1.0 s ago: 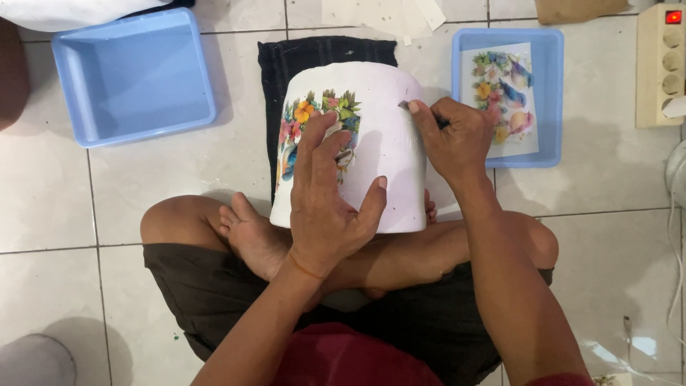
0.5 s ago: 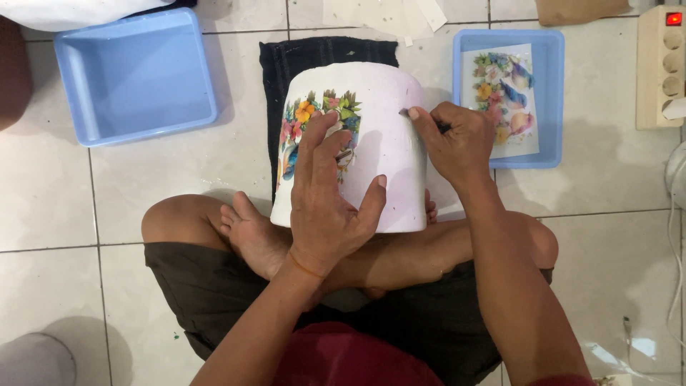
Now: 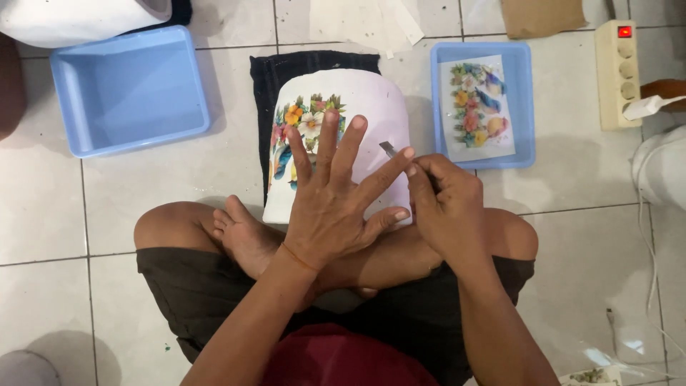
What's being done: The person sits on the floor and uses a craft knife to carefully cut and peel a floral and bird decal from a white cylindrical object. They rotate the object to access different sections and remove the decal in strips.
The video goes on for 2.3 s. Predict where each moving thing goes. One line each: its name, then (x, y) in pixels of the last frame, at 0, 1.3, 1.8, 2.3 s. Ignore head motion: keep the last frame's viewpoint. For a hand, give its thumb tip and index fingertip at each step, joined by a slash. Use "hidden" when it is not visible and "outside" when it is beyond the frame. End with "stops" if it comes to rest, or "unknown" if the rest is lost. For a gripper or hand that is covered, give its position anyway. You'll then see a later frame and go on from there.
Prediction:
craft knife: (407, 165) (415, 194) stops
left hand: (410, 213)/(409, 149) (365, 25)/outside (372, 87)/(382, 20) (354, 64)/outside
right hand: (414, 163)/(411, 186) (370, 218)/(407, 194) stops

